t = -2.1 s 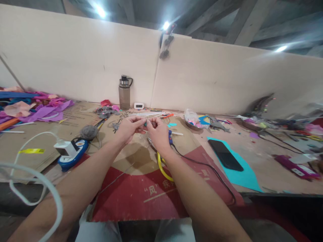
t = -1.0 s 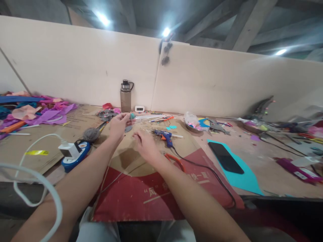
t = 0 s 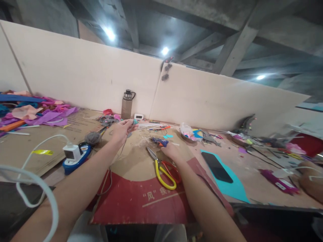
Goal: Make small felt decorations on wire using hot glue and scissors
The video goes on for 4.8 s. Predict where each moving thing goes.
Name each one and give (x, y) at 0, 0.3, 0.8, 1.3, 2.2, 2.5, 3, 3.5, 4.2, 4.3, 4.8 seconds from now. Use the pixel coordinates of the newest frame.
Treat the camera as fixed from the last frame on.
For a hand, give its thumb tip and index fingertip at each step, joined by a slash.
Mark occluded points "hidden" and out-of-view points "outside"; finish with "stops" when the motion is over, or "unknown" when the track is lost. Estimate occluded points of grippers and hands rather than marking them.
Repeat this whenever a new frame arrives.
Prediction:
small teal felt decoration with grey strand: (135, 122) (136, 124) (135, 126) (136, 126) stops
blue hot glue gun: (161, 143) (167, 131) (158, 125) (155, 129) stops
right hand: (162, 148)/(163, 149) (165, 139)/(164, 138) (155, 132)/(155, 131) (153, 136)/(152, 133) stops

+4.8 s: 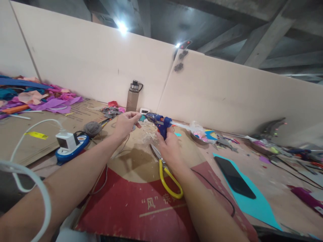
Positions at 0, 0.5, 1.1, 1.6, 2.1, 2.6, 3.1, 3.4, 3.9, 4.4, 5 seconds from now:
small teal felt decoration with grey strand: (142, 118) (143, 118) (142, 119) (149, 122) (151, 124) (153, 125) (154, 125) (154, 125) (154, 128) stops
blue hot glue gun: (161, 123) (165, 121) (166, 122) (160, 133) hidden hidden hidden hidden hidden hidden hidden
left hand: (141, 114)/(141, 117) (142, 114)/(142, 117) (142, 115)/(141, 118) (147, 121)/(147, 122) (152, 122)/(151, 123) (154, 123)/(151, 125) (153, 123)/(152, 123) (154, 123)/(152, 125) (155, 125)/(153, 127) (156, 127)/(153, 129) (155, 129)/(154, 131)
right hand: (159, 132)/(159, 125) (161, 130)/(162, 125) (161, 130)/(162, 125) (162, 129)/(164, 131) (153, 128)/(158, 126) (157, 126)/(156, 127) (159, 125)/(155, 129) (158, 125)/(155, 131) (158, 126)/(157, 129) (159, 126)/(157, 128) (159, 131)/(162, 128)

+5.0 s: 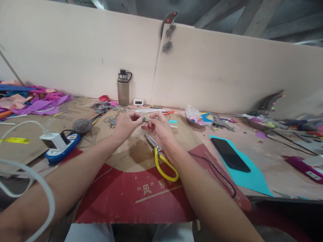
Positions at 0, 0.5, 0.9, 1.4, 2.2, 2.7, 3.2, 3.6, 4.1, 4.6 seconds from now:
left hand: (144, 118)/(144, 121) (146, 116)/(144, 120) (146, 119)/(145, 121) (146, 118)/(146, 121) (148, 119)/(146, 123) (144, 115)/(144, 124) (147, 123)/(144, 128) (144, 123)/(145, 122) (144, 123)/(144, 124) (145, 124)/(146, 125)
right hand: (149, 120)/(152, 117) (148, 118)/(148, 119) (150, 117)/(149, 118) (149, 118)/(149, 119) (150, 118)/(151, 120) (150, 117)/(154, 122) (150, 119)/(153, 123) (148, 123)/(148, 125) (146, 123)/(146, 121) (147, 123)/(147, 124)

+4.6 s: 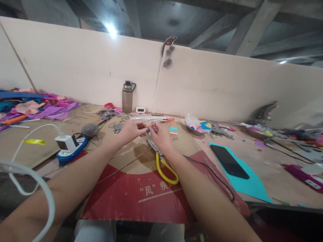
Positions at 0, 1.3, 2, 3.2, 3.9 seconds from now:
small teal felt decoration with grey strand: (148, 130) (128, 111) (133, 114) (135, 116) (135, 117)
blue hot glue gun: (155, 133) (155, 133) (162, 128) (154, 118) (153, 119)
left hand: (148, 129)/(148, 130) (127, 108)/(125, 110) (133, 112)/(130, 113) (134, 113)/(134, 115) (135, 113)/(135, 116)
right hand: (150, 128)/(150, 129) (138, 137)/(137, 142) (162, 132)/(164, 133) (153, 129)/(151, 119) (153, 129)/(150, 123)

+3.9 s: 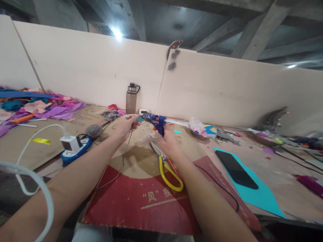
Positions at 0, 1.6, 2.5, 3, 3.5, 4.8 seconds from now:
small teal felt decoration with grey strand: (140, 119) (140, 119) (138, 118) (146, 123) (150, 126) (150, 125)
blue hot glue gun: (158, 122) (157, 122) (164, 122) (165, 134) (176, 141) (176, 141)
left hand: (140, 116)/(139, 118) (140, 116)/(139, 119) (137, 115)/(136, 117) (144, 121)/(144, 123) (147, 125)/(148, 125) (151, 122)/(150, 124)
right hand: (157, 133)/(155, 126) (157, 132)/(155, 126) (161, 132)/(161, 127) (164, 133)/(167, 134) (149, 128)/(154, 127) (153, 126)/(152, 129)

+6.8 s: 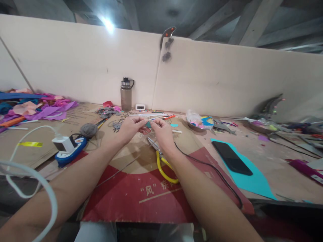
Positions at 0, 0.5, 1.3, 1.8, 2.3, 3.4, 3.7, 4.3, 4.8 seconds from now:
small teal felt decoration with grey strand: (148, 124) (147, 123) (149, 126) (151, 127) (152, 128) (144, 122) (140, 116) (138, 113) (135, 112)
blue hot glue gun: (170, 136) (170, 136) (170, 136) (170, 136) (170, 136) (170, 136) (170, 136) (161, 129) (164, 107)
left hand: (149, 121)/(149, 125) (147, 123)/(146, 124) (148, 125)/(149, 127) (147, 128)/(148, 132) (150, 127)/(150, 132) (142, 121)/(144, 123) (138, 114)/(139, 115) (136, 110)/(136, 111) (133, 111)/(132, 114)
right hand: (151, 122)/(151, 124) (151, 122)/(154, 119) (153, 121)/(152, 122) (153, 120)/(151, 122) (154, 120)/(153, 122) (148, 124)/(147, 124) (145, 125)/(142, 128) (165, 136)/(166, 138) (160, 123)/(162, 120)

